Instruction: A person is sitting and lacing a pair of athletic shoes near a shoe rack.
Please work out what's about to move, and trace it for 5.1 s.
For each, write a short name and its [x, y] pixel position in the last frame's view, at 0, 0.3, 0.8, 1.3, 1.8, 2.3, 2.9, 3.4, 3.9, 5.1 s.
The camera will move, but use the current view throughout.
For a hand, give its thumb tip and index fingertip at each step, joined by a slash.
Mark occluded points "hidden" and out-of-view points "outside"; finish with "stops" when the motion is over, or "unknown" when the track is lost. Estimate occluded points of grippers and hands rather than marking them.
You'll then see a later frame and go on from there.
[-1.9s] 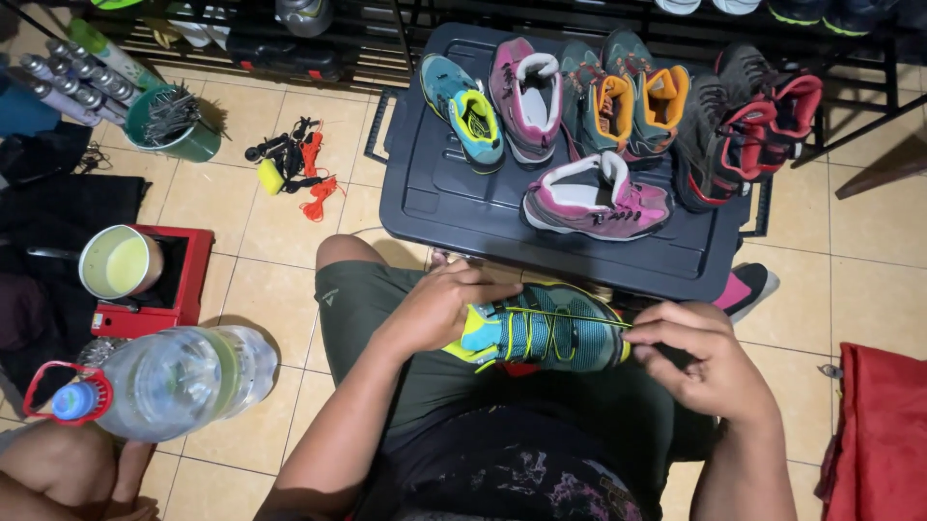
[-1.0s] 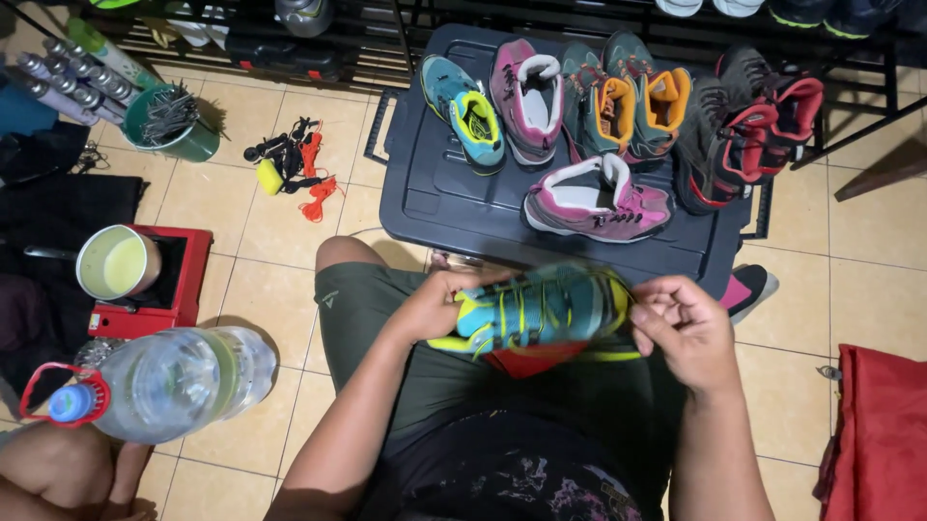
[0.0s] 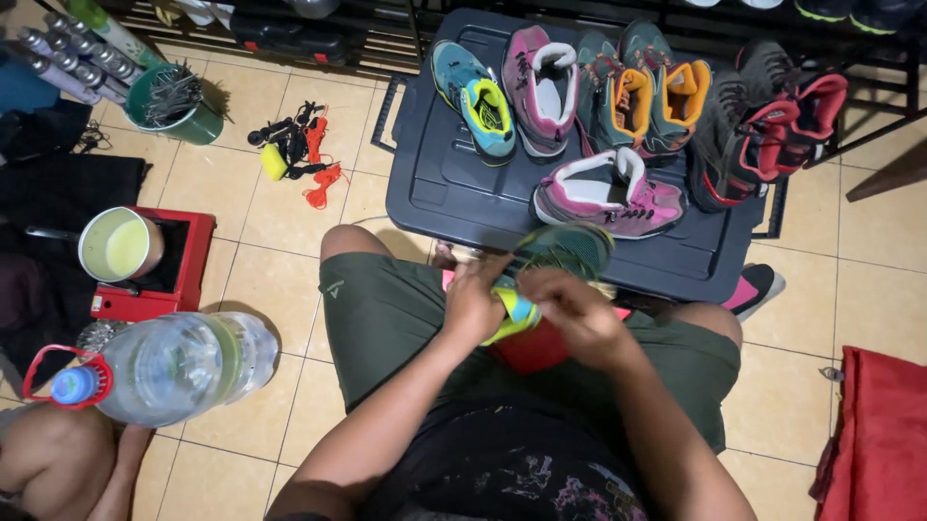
teal and neon yellow shoe: [539, 281] [512, 266] [509, 279] [515, 273] [515, 275] [517, 276] [514, 280] [513, 281] [514, 281] [514, 249]
neon yellow shoelace: [527, 275] [596, 310] [571, 277] [532, 267] [528, 276] [529, 274] [526, 269] [540, 302] [521, 263] [521, 288]
left hand: [493, 298]/[509, 262] [478, 291]/[482, 252] [496, 306]/[485, 255] [535, 307]/[530, 284] [536, 302]/[524, 291] [533, 302]/[523, 293] [514, 313]/[504, 263] [504, 304]/[494, 268] [500, 304]/[497, 268] [475, 276]/[480, 247]
right hand: [541, 305]/[532, 304] [801, 355]/[795, 358] [681, 269]/[683, 258] [554, 286]/[549, 281] [543, 287]/[536, 280] [535, 290]/[532, 283] [544, 294]/[547, 288] [586, 324]/[581, 308] [517, 286]/[533, 290] [539, 307]/[538, 297]

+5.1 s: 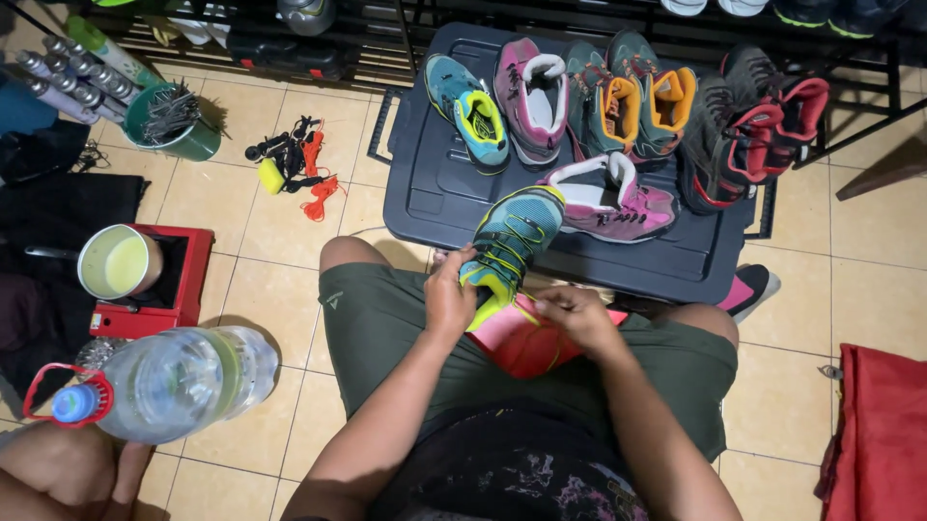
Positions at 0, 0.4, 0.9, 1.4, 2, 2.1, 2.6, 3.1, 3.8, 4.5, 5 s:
teal and neon yellow shoe: [510, 252] [514, 258] [534, 307] [516, 316] [516, 319] [516, 319] [528, 302] [515, 287] stops
neon yellow shoelace: [517, 289] [565, 318] [551, 335] [515, 308] [513, 311] [510, 309] [530, 304] [527, 265] [511, 273] [511, 270] [510, 279]
left hand: [472, 279]/[476, 251] [459, 279]/[478, 251] [496, 306]/[503, 291] [510, 306]/[506, 305] [510, 304]/[504, 307] [509, 304]/[501, 305] [505, 304]/[505, 282] [501, 298]/[490, 271] [486, 284]/[488, 282] [512, 287]/[507, 284] [470, 273]/[484, 278]
right hand: [535, 308]/[534, 298] [703, 366]/[694, 359] [607, 312]/[617, 304] [524, 309]/[522, 302] [520, 313]/[518, 307] [516, 316]/[512, 307] [605, 285]/[596, 290] [572, 274]/[590, 255] [539, 305]/[541, 304] [536, 311]/[538, 309] [549, 305]/[543, 307]

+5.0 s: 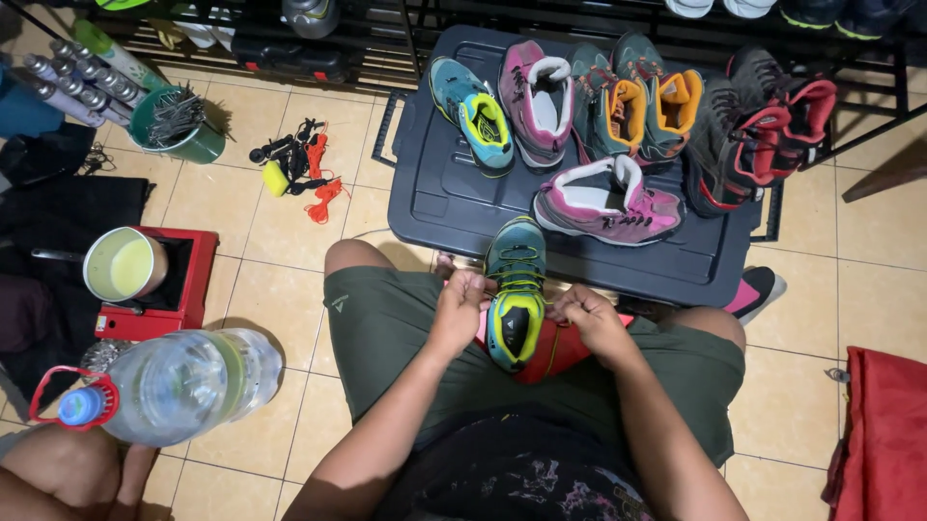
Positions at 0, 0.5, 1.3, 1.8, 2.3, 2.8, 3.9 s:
neon yellow shoelace: [517, 282] [520, 281] [520, 285] [520, 281] [524, 288] [526, 286] [534, 275]
left hand: [476, 276]/[490, 282] [508, 283]/[512, 277] [519, 325]/[515, 273] [506, 306]/[503, 290] [508, 315]/[504, 305] [517, 301]/[517, 291] [529, 291]/[539, 264]
right hand: [556, 309]/[550, 311] [547, 292]/[542, 291] [532, 306]/[533, 270] [530, 308]/[538, 291] [542, 320]/[545, 302] [536, 317]/[544, 305] [547, 257]/[540, 247]

